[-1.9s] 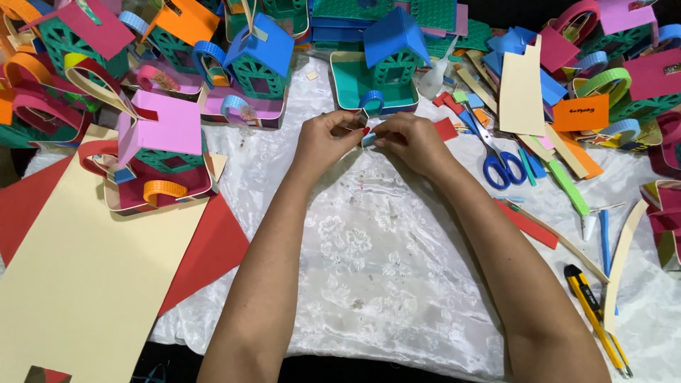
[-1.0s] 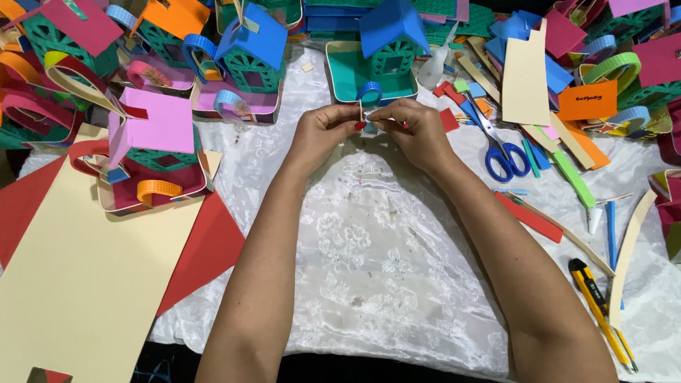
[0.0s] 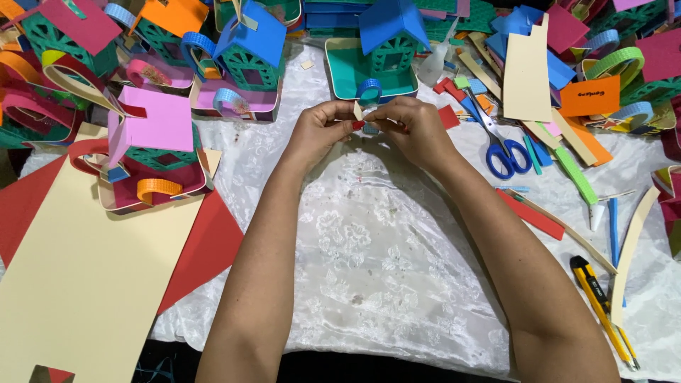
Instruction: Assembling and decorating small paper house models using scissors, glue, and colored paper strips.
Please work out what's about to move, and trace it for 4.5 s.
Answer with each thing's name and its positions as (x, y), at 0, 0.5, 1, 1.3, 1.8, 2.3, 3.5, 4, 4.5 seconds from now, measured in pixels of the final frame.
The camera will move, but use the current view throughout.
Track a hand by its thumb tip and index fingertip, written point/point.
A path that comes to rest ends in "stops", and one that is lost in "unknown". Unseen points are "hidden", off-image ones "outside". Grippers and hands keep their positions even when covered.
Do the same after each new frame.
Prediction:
small blue and cream paper piece: (364, 120) (364, 121) (367, 116) (364, 115) (365, 114) (368, 115) (373, 108) (375, 112) (370, 103)
left hand: (363, 123)/(361, 107) (364, 125)/(361, 109) (355, 128)/(353, 92) (358, 126)/(354, 95) (358, 122)/(361, 110) (358, 125)/(364, 96) (371, 122)/(374, 98) (370, 125)/(374, 98) (368, 118)/(368, 94)
right hand: (378, 122)/(367, 113) (378, 124)/(367, 115) (380, 119)/(370, 111) (378, 122)/(368, 112) (376, 123)/(367, 115) (372, 121)/(369, 113) (382, 102)/(390, 97) (380, 118)/(381, 97) (379, 115)/(382, 94)

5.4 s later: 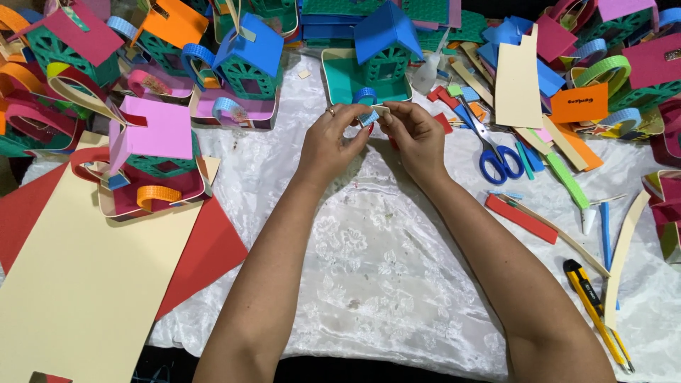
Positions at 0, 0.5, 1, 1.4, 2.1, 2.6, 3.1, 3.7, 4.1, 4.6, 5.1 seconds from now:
small blue and cream paper piece: (370, 116) (377, 121) (366, 131) (356, 131) (357, 133) stops
translucent glue bottle: (426, 74) (426, 74) (426, 74) (427, 74) (431, 102) (421, 108) (415, 110) stops
left hand: (368, 130)/(371, 111) (366, 135)/(369, 116) (359, 127)/(363, 115) (360, 137)/(350, 128) (353, 131)/(356, 112) stops
right hand: (386, 116)/(384, 101) (392, 113)/(389, 101) (404, 101)/(402, 88) (424, 78)/(432, 62) (444, 108)/(427, 93) (446, 119)/(421, 97) (440, 115)/(414, 99) stops

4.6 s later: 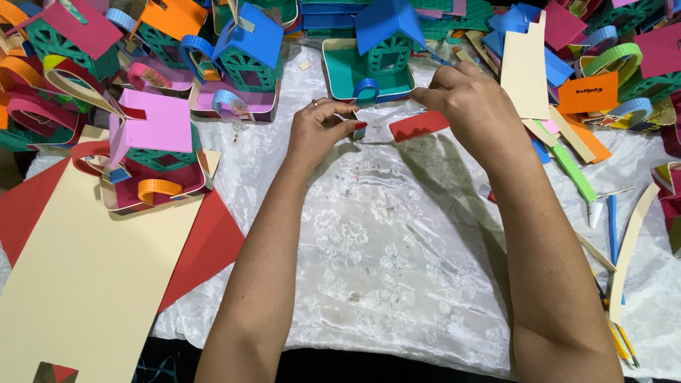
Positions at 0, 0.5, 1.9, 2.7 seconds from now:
right hand: (444, 109)/(416, 91) (445, 107)/(416, 91) (455, 109)/(429, 93) (447, 112)/(418, 93)

